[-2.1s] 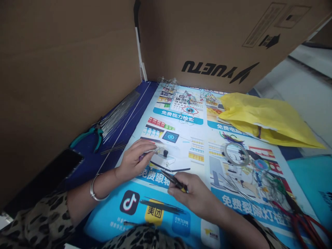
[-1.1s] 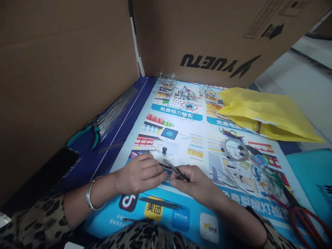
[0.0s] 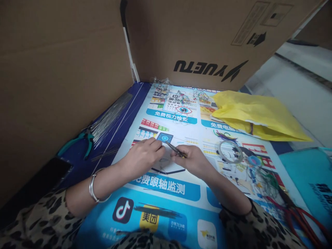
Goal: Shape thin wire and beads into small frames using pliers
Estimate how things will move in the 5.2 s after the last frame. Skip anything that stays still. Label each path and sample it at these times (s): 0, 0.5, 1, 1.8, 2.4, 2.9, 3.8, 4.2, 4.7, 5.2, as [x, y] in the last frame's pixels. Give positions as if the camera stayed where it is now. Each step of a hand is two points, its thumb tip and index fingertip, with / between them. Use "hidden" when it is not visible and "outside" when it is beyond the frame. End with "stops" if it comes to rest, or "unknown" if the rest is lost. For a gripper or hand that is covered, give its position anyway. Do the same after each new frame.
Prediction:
needle-nose pliers with yellow and black handles: [176, 150] [181, 146] [180, 146] [181, 147] [179, 148] [183, 148] [178, 157] stops
small thin wire frame with beads: [166, 147] [167, 157] [166, 157] [167, 157] [166, 158] [163, 152] [165, 155] stops
left hand: [160, 152]/[160, 153] [167, 152]/[164, 153] [167, 151]/[163, 154] [169, 151]/[166, 152] [170, 152]/[165, 155] [164, 143]/[160, 147] [164, 144]/[162, 149] stops
right hand: [173, 158]/[175, 160] [171, 157]/[173, 156] [171, 156]/[172, 154] [171, 155]/[173, 154] [169, 156]/[172, 157] [180, 151]/[177, 145] [185, 153]/[179, 150] [184, 153]/[179, 149] [179, 159]/[178, 156] [179, 158]/[177, 156]

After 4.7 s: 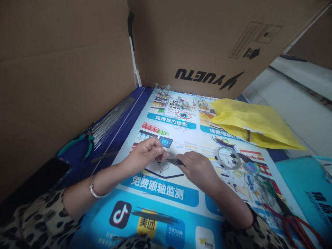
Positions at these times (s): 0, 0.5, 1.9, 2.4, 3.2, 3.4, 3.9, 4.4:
needle-nose pliers with yellow and black handles: [177, 162] [177, 160] [171, 163] [175, 163] [178, 156] [176, 158] [171, 158] [168, 158]
small thin wire frame with beads: [165, 159] [165, 158] [163, 160] [164, 158] [158, 150] [153, 150] [155, 154] [155, 155]
left hand: [166, 149]/[161, 152] [165, 149]/[161, 153] [165, 149]/[161, 154] [162, 149]/[160, 154] [155, 143]/[155, 144] [149, 141]/[149, 142] [151, 152]/[152, 153] [152, 153]/[150, 155]
right hand: [178, 163]/[177, 160] [178, 162]/[176, 160] [177, 161]/[175, 157] [176, 166]/[176, 165] [178, 158]/[178, 157] [178, 159]/[176, 157] [173, 157]/[171, 156] [172, 156]/[170, 154]

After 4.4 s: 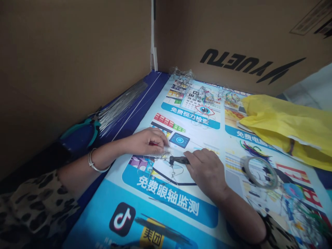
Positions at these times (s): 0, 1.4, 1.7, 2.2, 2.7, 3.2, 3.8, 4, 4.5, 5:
left hand: [165, 152]/[162, 155] [168, 151]/[161, 154] [168, 150]/[160, 153] [168, 156]/[168, 154] [167, 160]/[171, 156] [166, 157]/[168, 158] [166, 157]/[165, 158] stops

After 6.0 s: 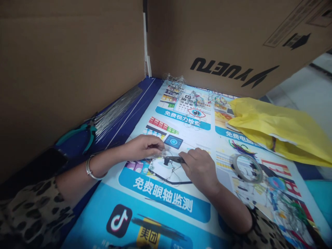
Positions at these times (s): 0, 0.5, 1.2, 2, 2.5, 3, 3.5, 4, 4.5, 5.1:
needle-nose pliers with yellow and black handles: [178, 159] [178, 160] [179, 159] [181, 160] [183, 161] [186, 161] stops
small thin wire frame with beads: [163, 156] [163, 157] [168, 160] [172, 162] [173, 162] [174, 161] [174, 162] [176, 163] [175, 165] [177, 166]
left hand: [161, 152]/[163, 151] [163, 152]/[164, 152] [164, 161]/[165, 163] [163, 160]/[173, 147] [164, 160]/[174, 147] [163, 160]/[171, 152] [164, 160]/[170, 156] [171, 168]/[168, 167] [165, 170]/[165, 171] [168, 174]/[176, 171]
right hand: [182, 159]/[180, 157] [182, 158]/[180, 156] [183, 159]/[181, 156] [186, 160]/[184, 158] [188, 160]/[186, 160] [190, 160]/[188, 160] stops

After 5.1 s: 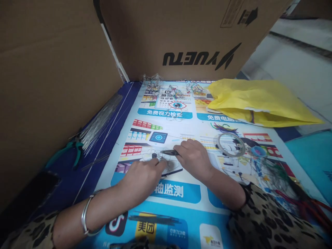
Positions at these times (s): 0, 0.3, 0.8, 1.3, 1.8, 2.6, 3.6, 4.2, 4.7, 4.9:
needle-nose pliers with yellow and black handles: [172, 153] [172, 153] [172, 152] [173, 153] [172, 153] [172, 154] [184, 168] [170, 166] [168, 169] [167, 167]
small thin wire frame with beads: [164, 159] [166, 160] [166, 160] [167, 161] [169, 166] [164, 163] [164, 168] [160, 168] [157, 170] [158, 170]
left hand: [156, 169]/[164, 164] [159, 169]/[167, 166] [158, 171]/[161, 172] [159, 172]/[164, 171] [176, 205]/[179, 201] [158, 160]/[158, 159] [156, 158]/[157, 161] [155, 159]/[156, 162] stops
right hand: [177, 151]/[176, 151] [177, 151]/[176, 151] [178, 151]/[176, 151] [178, 151]/[176, 151] [178, 151]/[176, 151] [177, 151]/[175, 151] [189, 170]/[190, 168] [171, 171]/[178, 167] [169, 173]/[175, 166] [169, 172]/[174, 163]

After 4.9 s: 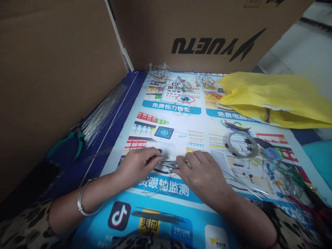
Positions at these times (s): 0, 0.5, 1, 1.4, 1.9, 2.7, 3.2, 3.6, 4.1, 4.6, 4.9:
left hand: [160, 158]/[160, 159] [160, 161]/[162, 164] [158, 163]/[163, 167] [156, 164]/[163, 169] [155, 163]/[162, 163] [156, 168]/[162, 170] [157, 169]/[163, 171] [157, 167]/[163, 167] [156, 171]/[161, 170] [154, 177]/[160, 176] [155, 178]/[161, 177]
right hand: [175, 170]/[180, 160] [175, 168]/[179, 159] [175, 168]/[179, 160] [176, 169]/[180, 160] [176, 167]/[180, 159] [178, 167]/[179, 164] [179, 166]/[180, 167] [178, 167]/[179, 164] [178, 168]/[180, 166] [182, 170]/[182, 173] [184, 170]/[182, 174]

